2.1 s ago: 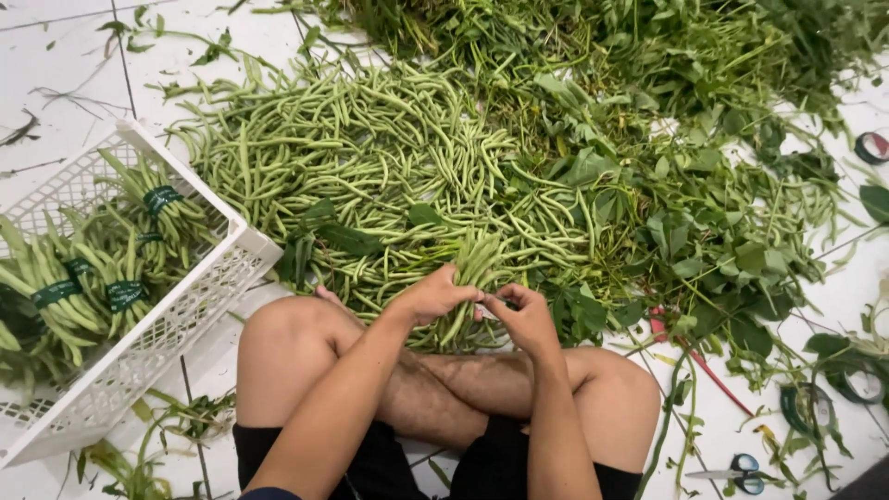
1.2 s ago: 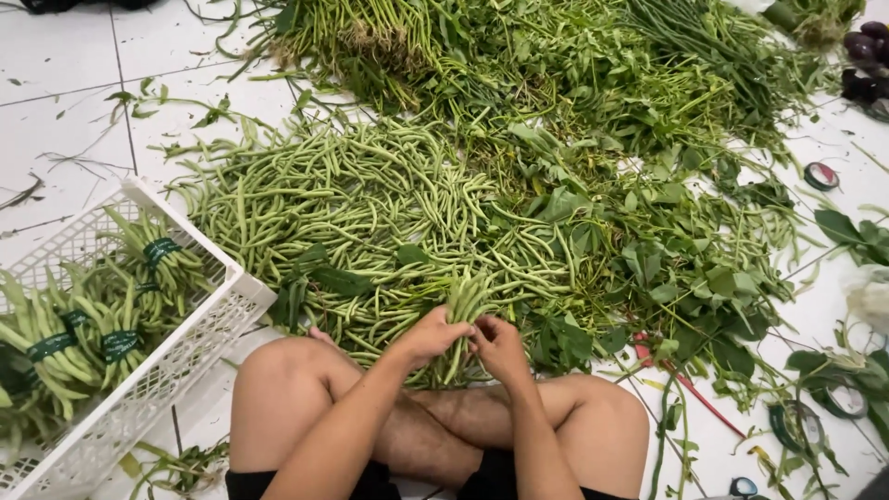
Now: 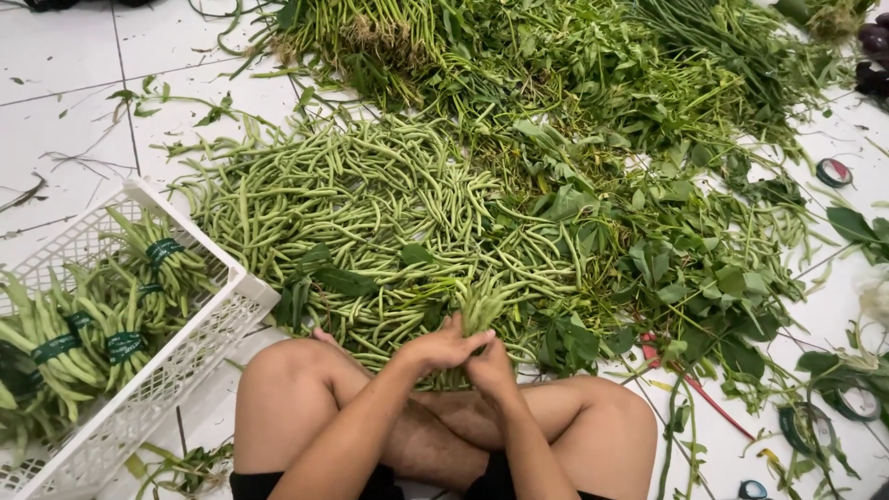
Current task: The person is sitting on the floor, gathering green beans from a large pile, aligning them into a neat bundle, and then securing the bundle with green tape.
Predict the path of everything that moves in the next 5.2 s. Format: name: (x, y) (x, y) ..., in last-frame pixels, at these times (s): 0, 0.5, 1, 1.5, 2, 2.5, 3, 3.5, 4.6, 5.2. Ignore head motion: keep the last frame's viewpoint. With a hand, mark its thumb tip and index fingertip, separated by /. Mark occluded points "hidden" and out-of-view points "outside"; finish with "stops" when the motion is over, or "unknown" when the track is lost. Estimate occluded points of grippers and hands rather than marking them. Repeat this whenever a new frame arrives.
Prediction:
bundle of green beans: (476, 322) (483, 320) (482, 326) (480, 320) (482, 318) (485, 317) (483, 316) (481, 314) (482, 345) (488, 327)
left hand: (502, 330)/(459, 315) (486, 329)/(459, 323) (474, 348)/(449, 348) (484, 335)/(452, 348) (473, 327)/(446, 346) (470, 320)/(444, 344) (480, 336)/(465, 356) (484, 335)/(456, 354) (472, 347)/(461, 351) (465, 332)/(457, 340)
right hand: (454, 351)/(458, 341) (460, 335)/(464, 340) (463, 343)/(469, 343) (469, 341)/(475, 331) (468, 345)/(476, 314) (472, 329)/(474, 317) (465, 333)/(482, 320) (472, 351)/(481, 317) (471, 363)/(487, 352) (460, 352)/(482, 333)

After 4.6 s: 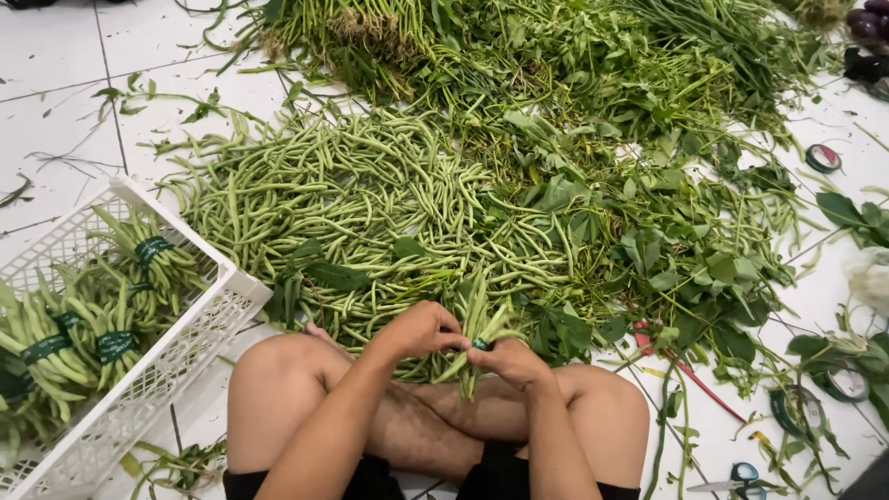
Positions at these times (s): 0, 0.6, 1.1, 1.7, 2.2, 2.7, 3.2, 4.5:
bundle of green beans: (478, 339) (484, 320) (486, 327) (487, 322) (480, 321) (472, 319) (470, 313) (492, 322)
left hand: (468, 340)/(457, 344) (460, 325)/(453, 333) (467, 336)/(455, 338) (460, 336)/(448, 339) (456, 349)/(435, 349) (490, 341)/(444, 349) (473, 328)/(450, 342) (478, 319)/(464, 324)
right hand: (467, 357)/(483, 345) (456, 346)/(478, 326) (457, 341)/(469, 325) (453, 327)/(477, 326) (464, 340)/(470, 320) (457, 339)/(468, 313) (464, 352)/(466, 320) (480, 349)/(467, 346)

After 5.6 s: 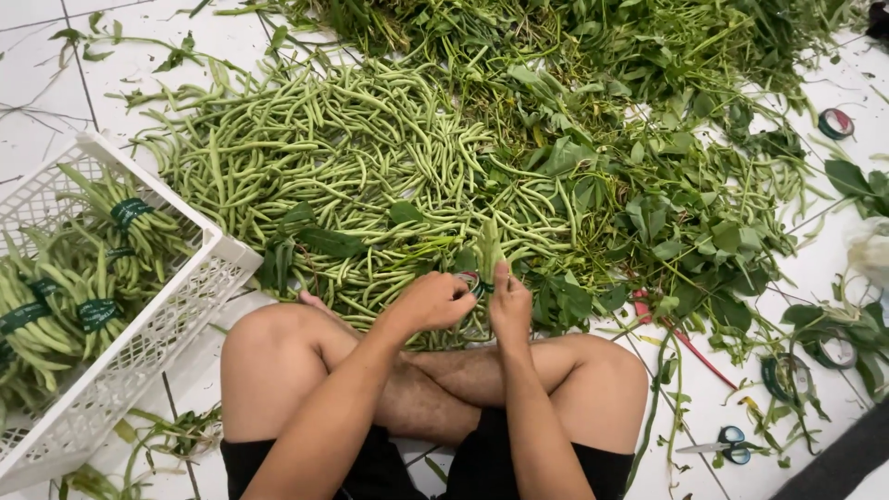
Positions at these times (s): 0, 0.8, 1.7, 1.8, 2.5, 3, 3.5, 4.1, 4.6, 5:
bundle of green beans: (490, 264) (490, 278) (489, 274) (487, 276) (485, 283) (487, 287) (491, 277) (494, 273) (475, 282) (481, 280)
left hand: (471, 297)/(457, 313) (489, 286)/(464, 308) (476, 277)/(437, 305) (473, 284)/(437, 309) (484, 306)/(464, 311) (481, 303)/(464, 292) (483, 280)/(455, 304) (480, 277)/(453, 297) (458, 288)/(451, 300) (459, 296)/(447, 303)
right hand: (504, 263)/(493, 300) (505, 277)/(463, 293) (470, 288)/(477, 311) (471, 290)/(477, 306) (485, 310)/(468, 302) (474, 321)/(474, 316) (483, 307)/(491, 311) (476, 293)/(477, 302) (461, 306)/(467, 308) (472, 295)/(478, 292)

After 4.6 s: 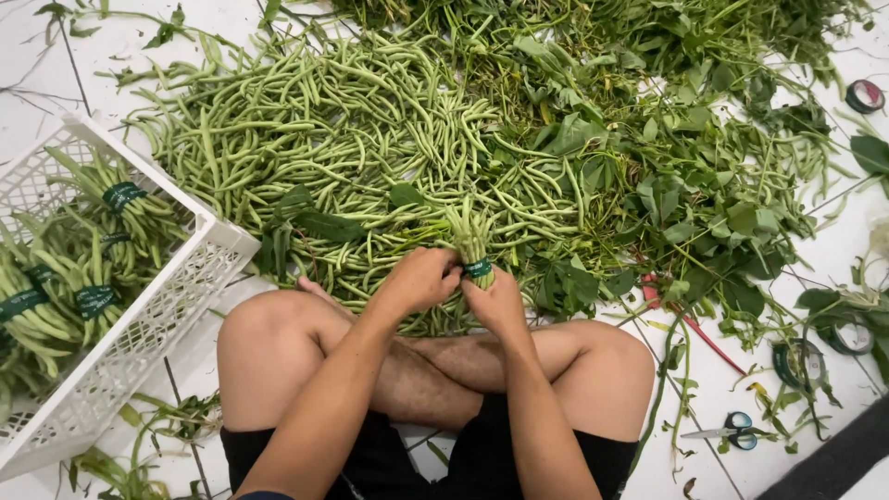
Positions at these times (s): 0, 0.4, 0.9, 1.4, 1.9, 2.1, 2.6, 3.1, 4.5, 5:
bundle of green beans: (476, 261) (482, 259) (487, 278) (493, 270) (481, 273) (486, 275) (486, 265) (478, 260) (488, 263) (490, 265)
left hand: (458, 267)/(451, 280) (459, 275)/(447, 282) (481, 281)/(460, 292) (477, 273)/(460, 276) (485, 269)/(450, 282) (488, 271)/(459, 286) (480, 266)/(459, 281) (487, 272)/(454, 278) (483, 275)/(467, 276) (492, 270)/(463, 280)
right hand: (461, 286)/(468, 288) (473, 275)/(479, 272) (492, 294)/(480, 280) (473, 280)/(479, 298) (478, 288)/(471, 281) (491, 290)/(477, 277) (473, 280)/(474, 287) (471, 297)/(473, 278) (477, 289)/(477, 276) (479, 284)/(476, 292)

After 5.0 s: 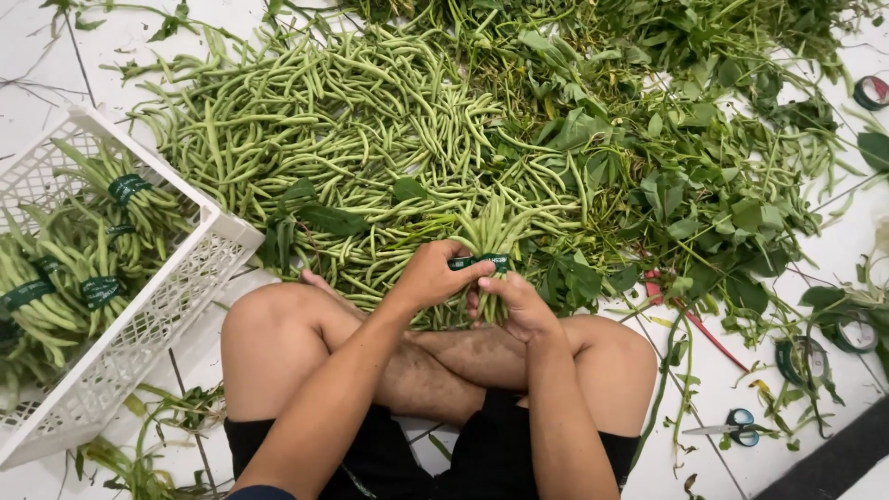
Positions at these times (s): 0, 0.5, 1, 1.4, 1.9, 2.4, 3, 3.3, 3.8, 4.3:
bundle of green beans: (493, 261) (482, 256) (489, 260) (488, 259) (476, 256) (482, 254) (490, 260) (520, 264) (529, 275) (535, 284)
roll of green tape: (460, 261) (460, 265) (457, 262) (456, 262) (455, 265) (454, 259) (454, 257) (477, 232) (490, 240) (499, 247)
left hand: (495, 266)/(466, 275) (489, 273)/(461, 271) (493, 271)/(469, 275) (477, 265)/(453, 275) (473, 262)/(449, 281) (476, 267)/(447, 274) (484, 271)/(461, 280) (489, 258)/(480, 254) (498, 272)/(487, 269) (500, 278)/(486, 278)
right hand: (482, 280)/(478, 288) (467, 290)/(477, 276) (500, 269)/(480, 282) (477, 281)/(483, 284) (468, 280)/(476, 261) (487, 279)/(486, 260) (470, 280)/(487, 286) (485, 280)/(506, 248) (489, 295)/(511, 253) (495, 296)/(517, 258)

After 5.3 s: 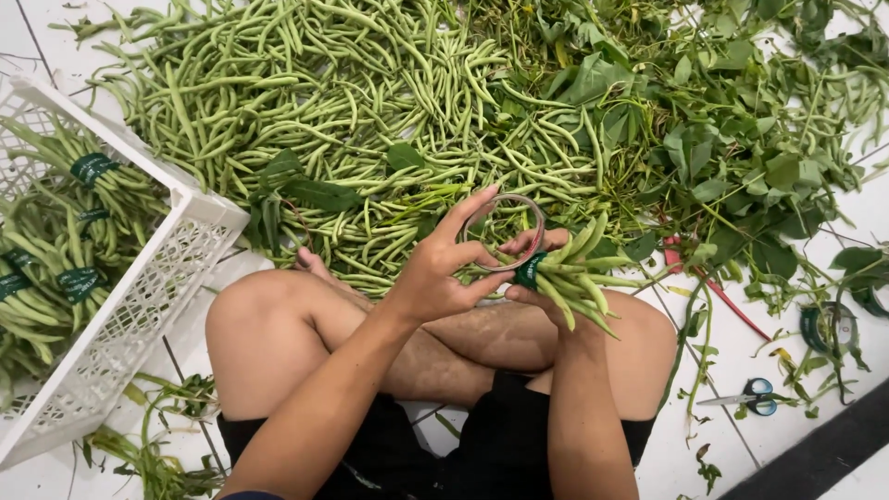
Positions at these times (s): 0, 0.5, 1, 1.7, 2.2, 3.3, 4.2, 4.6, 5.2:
bundle of green beans: (551, 271) (522, 258) (522, 236) (506, 224) (490, 211) (494, 204) (487, 205) (487, 213) (494, 209)
roll of green tape: (504, 232) (483, 235) (476, 238) (471, 230) (469, 223) (466, 212) stops
left hand: (514, 274)/(497, 268) (498, 259)/(491, 244) (494, 236)/(476, 250) (491, 232)/(465, 242) (497, 230)/(467, 229) (479, 213)/(469, 206) (477, 212)/(462, 235) (476, 209)/(451, 230) (472, 207)/(465, 224)
right hand: (497, 284)/(519, 248) (490, 284)/(509, 252) (482, 257)/(508, 233) (489, 247)/(496, 222) (478, 232)/(497, 206) (484, 213)/(501, 190) (477, 216)/(496, 183) (474, 225)/(481, 199) (470, 232)/(486, 210)

